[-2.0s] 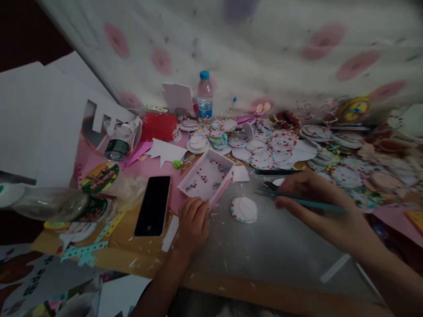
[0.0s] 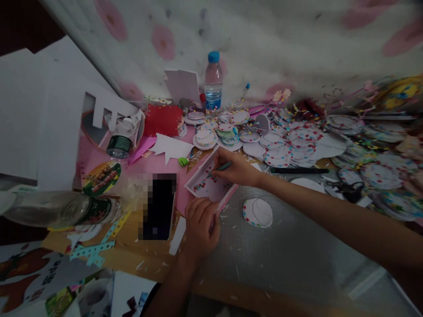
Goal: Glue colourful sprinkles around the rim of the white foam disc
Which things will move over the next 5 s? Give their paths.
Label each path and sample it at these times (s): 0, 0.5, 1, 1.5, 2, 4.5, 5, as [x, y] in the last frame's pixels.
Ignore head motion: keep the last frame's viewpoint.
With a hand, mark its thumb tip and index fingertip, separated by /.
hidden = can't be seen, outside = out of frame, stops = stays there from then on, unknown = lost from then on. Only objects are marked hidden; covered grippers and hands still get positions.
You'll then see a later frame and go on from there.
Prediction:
teal tweezers: [223, 167] [220, 174] [267, 185] [361, 290] [372, 299] [253, 266] [255, 265]
blue hot glue gun: hidden hidden hidden outside outside hidden [357, 262]
left hand: [215, 214]/[220, 205] [215, 214]/[220, 205] [213, 213]/[215, 202] [283, 275]/[296, 276] [292, 271]/[305, 282] [258, 239]/[254, 257] [261, 244]/[252, 264]
right hand: [214, 174]/[219, 166] [213, 181]/[215, 175] [249, 189]/[272, 180] [335, 281]/[362, 279] [355, 290]/[368, 291] unknown

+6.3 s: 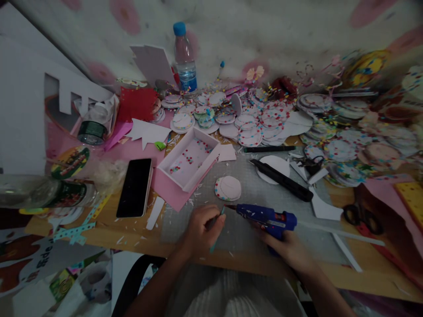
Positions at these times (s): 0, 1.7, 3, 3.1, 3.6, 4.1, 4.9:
teal tweezers: [217, 229] [224, 249] [262, 217] [259, 218] [253, 217] stops
blue hot glue gun: [268, 218] [349, 222] stops
left hand: [224, 214]/[216, 230] [226, 220]/[226, 240] [230, 233]/[234, 219] [230, 232]/[233, 215] [231, 232]/[234, 209] stops
right hand: [255, 228]/[253, 226] [319, 235]/[337, 233] [252, 208]/[256, 215] [250, 208]/[254, 214] [245, 210]/[248, 213] stops

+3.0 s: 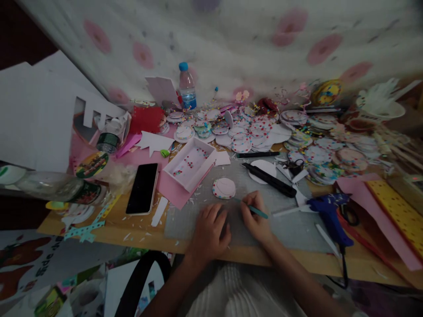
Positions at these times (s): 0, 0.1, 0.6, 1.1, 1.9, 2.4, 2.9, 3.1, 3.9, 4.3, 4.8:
teal tweezers: [252, 209] [250, 210] [245, 210] [243, 212] [245, 211] [245, 211] [246, 210] [248, 211] [247, 210] [264, 208] [266, 206]
left hand: [226, 226]/[229, 214] [226, 226]/[228, 210] [228, 227]/[229, 205] [229, 225]/[229, 205] [229, 225]/[229, 205] [228, 226]/[229, 205] [229, 225]/[229, 204] [229, 225]/[229, 205] [228, 226]/[229, 204] [234, 221]/[231, 197] [197, 205]/[199, 194]
right hand: [244, 202]/[247, 207] [242, 202]/[246, 207] [238, 204]/[241, 206] [237, 207]/[239, 209] [238, 206]/[241, 208] [238, 205]/[241, 208] [239, 205]/[242, 208] [241, 206]/[245, 209] [241, 205]/[245, 208] [256, 199]/[260, 205] [256, 197]/[263, 202]

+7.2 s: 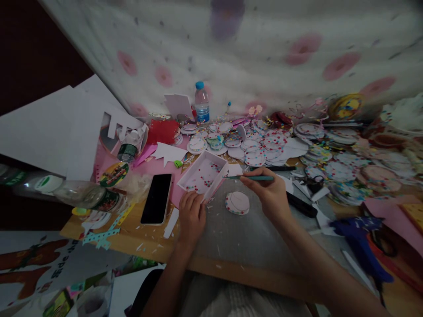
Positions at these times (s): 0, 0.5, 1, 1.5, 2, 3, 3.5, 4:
teal tweezers: [253, 178] [285, 239] [297, 249] [292, 245] [288, 245] [264, 248] [239, 265] [243, 267]
left hand: [203, 200]/[205, 194] [235, 229]/[239, 231] [232, 235]/[232, 245] [237, 236]/[237, 246] [242, 239]/[244, 248] [247, 237]/[254, 258] [242, 235]/[242, 259] [252, 252]/[245, 275]
right hand: [241, 178]/[246, 177] [267, 237]/[273, 239] [280, 249]/[286, 248] [276, 243]/[284, 245] [275, 244]/[283, 247] [276, 263]/[266, 264] [266, 259]/[260, 253] [257, 237]/[257, 248]

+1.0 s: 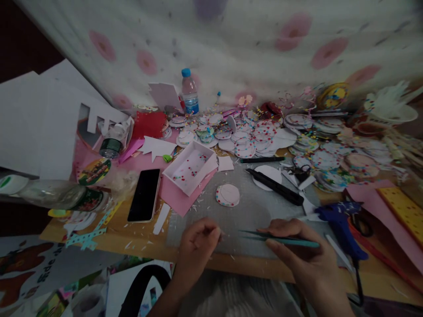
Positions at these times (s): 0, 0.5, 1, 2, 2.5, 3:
teal tweezers: [282, 239] [277, 235] [273, 235] [251, 240] [226, 258] [229, 260]
left hand: [219, 228]/[220, 239] [224, 229]/[224, 239] [229, 232]/[231, 241] [234, 230]/[241, 249] [229, 228]/[229, 251] [239, 245]/[231, 267]
right hand: [266, 239]/[272, 238] [262, 234]/[269, 235] [261, 235]/[268, 237] [262, 253]/[252, 256] [253, 250]/[247, 244] [243, 229]/[244, 240]

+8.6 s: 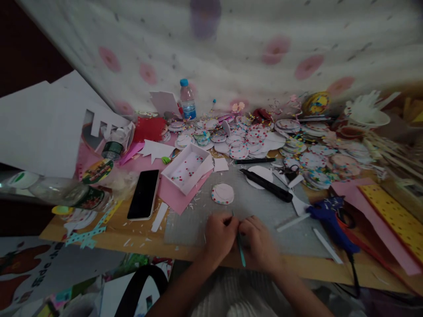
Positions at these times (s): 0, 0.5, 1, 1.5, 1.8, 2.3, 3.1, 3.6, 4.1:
teal tweezers: [239, 242] [253, 214] [249, 214] [249, 214] [251, 213] [251, 213] [250, 214] [254, 216] [250, 214]
left hand: [234, 218]/[232, 232] [231, 228]/[232, 222] [235, 237]/[237, 213] stops
right hand: [240, 235]/[237, 237] [245, 205]/[250, 209] stops

